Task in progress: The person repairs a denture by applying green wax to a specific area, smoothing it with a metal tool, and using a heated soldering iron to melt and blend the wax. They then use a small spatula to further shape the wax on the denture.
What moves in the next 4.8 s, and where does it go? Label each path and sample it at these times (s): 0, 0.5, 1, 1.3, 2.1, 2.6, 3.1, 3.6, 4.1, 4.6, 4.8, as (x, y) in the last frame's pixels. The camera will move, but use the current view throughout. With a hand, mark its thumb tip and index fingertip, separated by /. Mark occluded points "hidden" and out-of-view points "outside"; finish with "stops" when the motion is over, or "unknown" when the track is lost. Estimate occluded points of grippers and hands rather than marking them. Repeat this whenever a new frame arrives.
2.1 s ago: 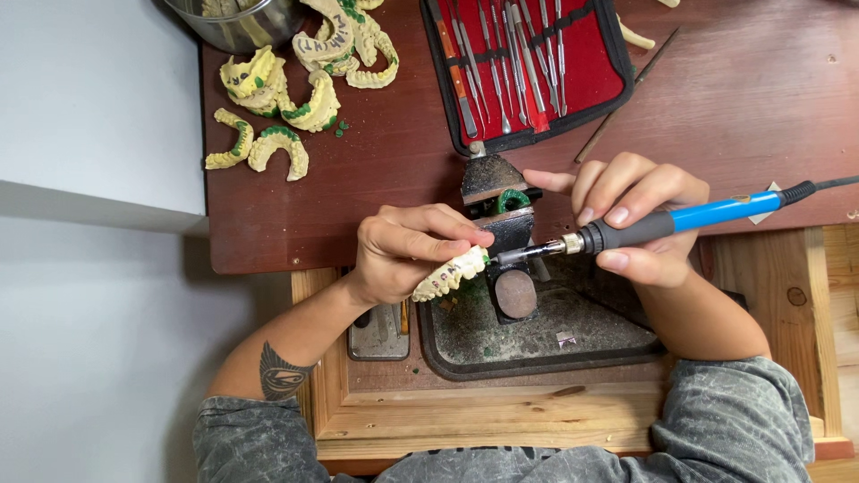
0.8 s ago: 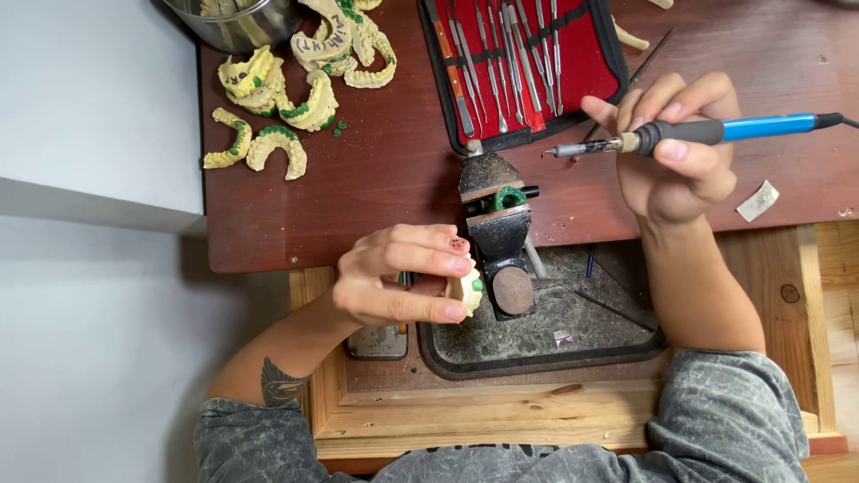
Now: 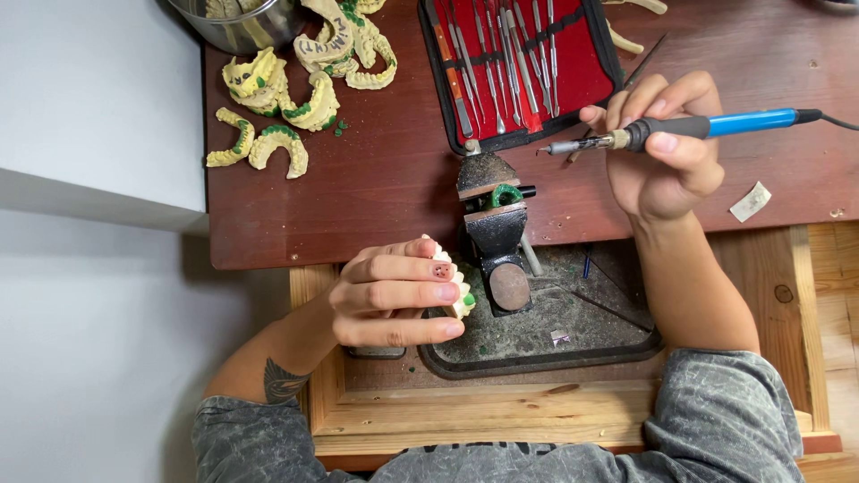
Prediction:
blue-handled soldering iron: (682, 129) (724, 67) (797, 43) (779, 66) (806, 79) stops
cream dental arch cast: (455, 287) (457, 303) (446, 339) (471, 337) (469, 326) (463, 320) (454, 295) (456, 327) (458, 336) (453, 333) (447, 327)
small green wax piece: (468, 299) (466, 304) (461, 325) (479, 330) (513, 309) (508, 312) (498, 292) hidden hidden hidden hidden
left hand: (451, 297)/(461, 323) (453, 309)/(449, 327) (433, 333)/(432, 328) (449, 323)/(449, 330) (487, 348)/(486, 296) (485, 341)/(476, 294) (471, 297)/(470, 262) (446, 360)/(477, 308) (448, 357)/(493, 308) (458, 338)/(484, 300) (456, 333)/(477, 295)
right hand: (653, 143)/(658, 117) (739, 59)/(707, 52) (787, 32)/(807, 41) (761, 58)/(783, 70) (527, 351)/(527, 314) (510, 341)/(510, 303) (492, 316)/(508, 299) (479, 303)/(501, 312) (477, 312)/(500, 320) (469, 312)/(495, 323) (464, 313)/(489, 323)

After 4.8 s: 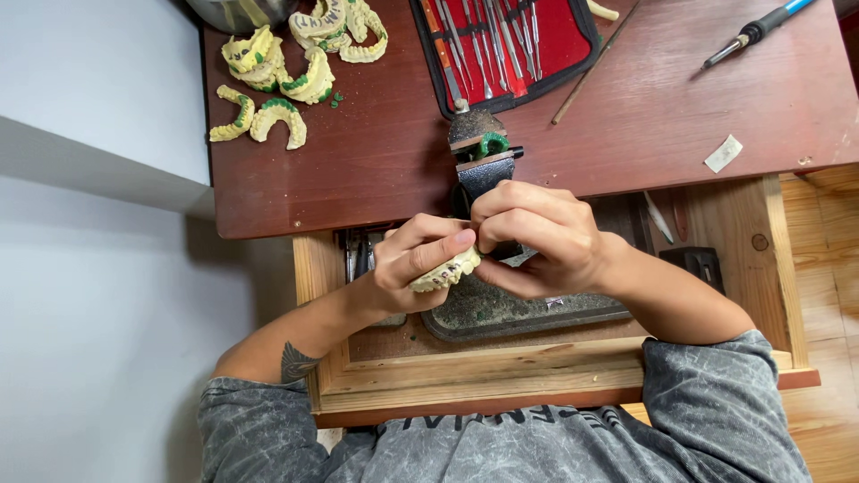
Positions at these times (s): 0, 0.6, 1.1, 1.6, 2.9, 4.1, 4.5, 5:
cream dental arch cast: (447, 270) (446, 269) (444, 257) (446, 257) (383, 158) stops
small green wax piece: hidden hidden (481, 246) (479, 237) (510, 271) hidden hidden hidden
thin metal needle file: (606, 283) (606, 283) (606, 283) (606, 283) (606, 283) (606, 283) (606, 283) (589, 264)
left hand: (455, 275)/(474, 238) (459, 263)/(473, 236) (469, 247)/(467, 217) (474, 248)/(465, 216) (394, 144)/(391, 122) (496, 244)/(499, 236) (477, 218)/(485, 212) (505, 234)/(511, 239)
right hand: (462, 246)/(485, 253) (462, 243)/(485, 250) (462, 237)/(489, 242) (455, 237)/(476, 233) (505, 289)/(497, 266) (497, 249)/(479, 234) (603, 194)/(573, 174) (596, 271)/(602, 262)

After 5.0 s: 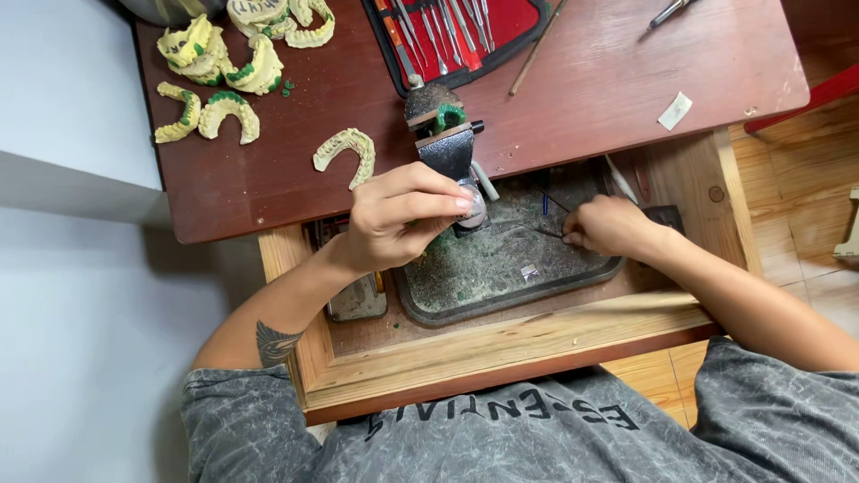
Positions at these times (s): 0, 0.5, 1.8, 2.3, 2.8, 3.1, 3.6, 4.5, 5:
thin metal needle file: (558, 236) (554, 237) (539, 240) (482, 182) (478, 180) (482, 178) (476, 177) (462, 183) (478, 172)
left hand: (467, 210)/(473, 214) (462, 213)/(464, 219) (455, 203)/(445, 201) (453, 203)/(441, 200) (451, 204)/(441, 195) (452, 198)/(439, 188) (456, 201)/(441, 196) (452, 203)/(437, 199) (450, 202)/(435, 190)
right hand: (566, 242)/(570, 233) (567, 240)/(573, 231) (559, 241)/(539, 227) (518, 178)/(507, 182) (514, 178)/(505, 185) (515, 177)/(507, 182) (512, 181)/(498, 176) (501, 187)/(494, 185) (509, 168)/(507, 177)

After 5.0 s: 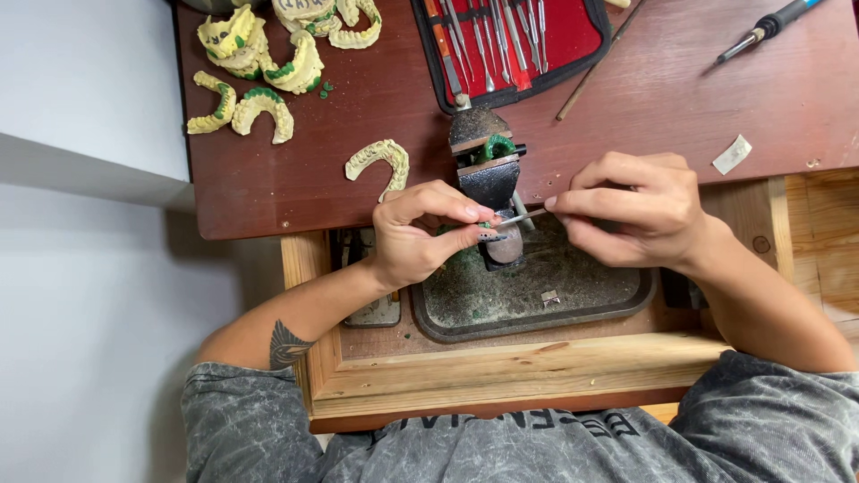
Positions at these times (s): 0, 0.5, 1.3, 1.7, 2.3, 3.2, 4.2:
thin metal needle file: (533, 213) (511, 222) (541, 203) (536, 214) (528, 217) (517, 222) (530, 209)
left hand: (492, 233)/(478, 220) (495, 233)/(479, 227) (490, 236)/(479, 236) (488, 234)/(473, 227) (485, 232)/(467, 208) (490, 237)/(475, 198) (487, 235)/(479, 233)
right hand: (560, 204)/(558, 214) (546, 214)/(541, 220) (573, 194)/(564, 194) (567, 211)/(557, 206) (559, 216)/(550, 211) (545, 216)/(544, 220) (558, 202)/(549, 199)

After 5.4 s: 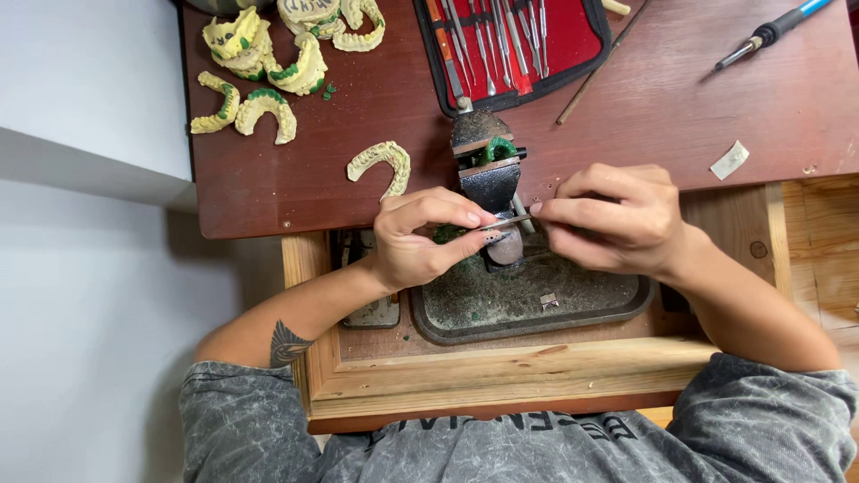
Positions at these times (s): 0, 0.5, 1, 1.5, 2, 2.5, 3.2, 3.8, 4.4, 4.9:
thin metal needle file: (517, 219) (518, 223) (536, 205) (509, 226) (517, 224) (523, 227) (521, 221) (534, 212) (512, 230) (508, 227)
left hand: (496, 234)/(480, 225) (497, 233)/(481, 228) (491, 236)/(481, 231) (492, 236)/(481, 209) (493, 235)/(484, 211) (496, 236)/(482, 206) (487, 235)/(474, 207) (492, 235)/(480, 206) (491, 242)/(474, 205) (494, 242)/(474, 202)
right hand: (544, 214)/(542, 220) (545, 219)/(545, 223) (565, 195)/(558, 194) (542, 219)/(540, 225) (549, 222)/(549, 225) (553, 234)/(548, 218) (550, 213)/(549, 215) (562, 209)/(560, 216) (547, 223)/(544, 228) (547, 230)/(545, 224)

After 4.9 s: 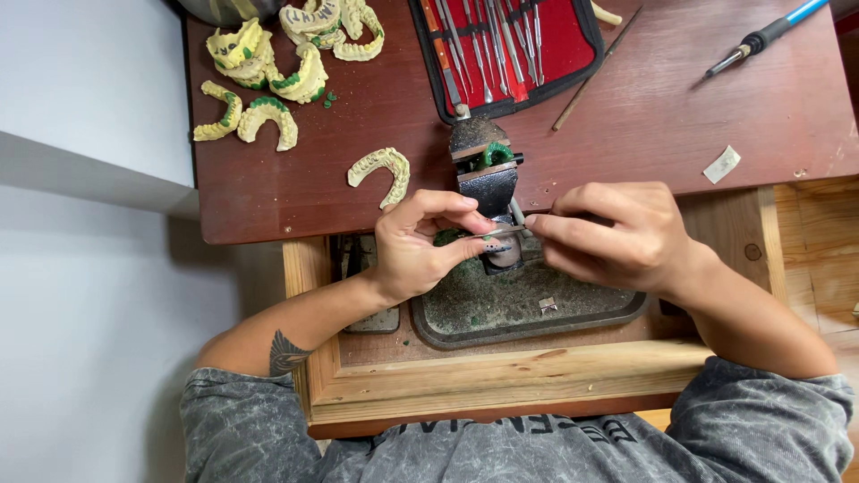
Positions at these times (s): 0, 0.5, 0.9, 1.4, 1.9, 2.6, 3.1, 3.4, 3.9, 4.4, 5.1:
thin metal needle file: (507, 231) (510, 232) (506, 231) (501, 227) (502, 228) (526, 215) (507, 223) (502, 226) (506, 226) (511, 223) (527, 213)
left hand: (493, 246)/(473, 207) (496, 244)/(477, 203) (491, 245)/(469, 205) (489, 245)/(466, 206) (489, 245)/(466, 206) (484, 235)/(466, 218) (487, 236)/(474, 221) (488, 237)/(475, 220) (489, 238)/(476, 219) (488, 239)/(475, 218) (485, 237)/(473, 233)
right hand: (546, 233)/(543, 227) (545, 230)/(542, 232) (536, 229)/(532, 230) (529, 223)/(529, 228) (532, 221)/(531, 227) (553, 206)/(551, 213) (537, 220)/(535, 225) (534, 221)/(532, 225) (538, 223)/(536, 227) (540, 220)/(538, 225) (554, 206)/(548, 204)

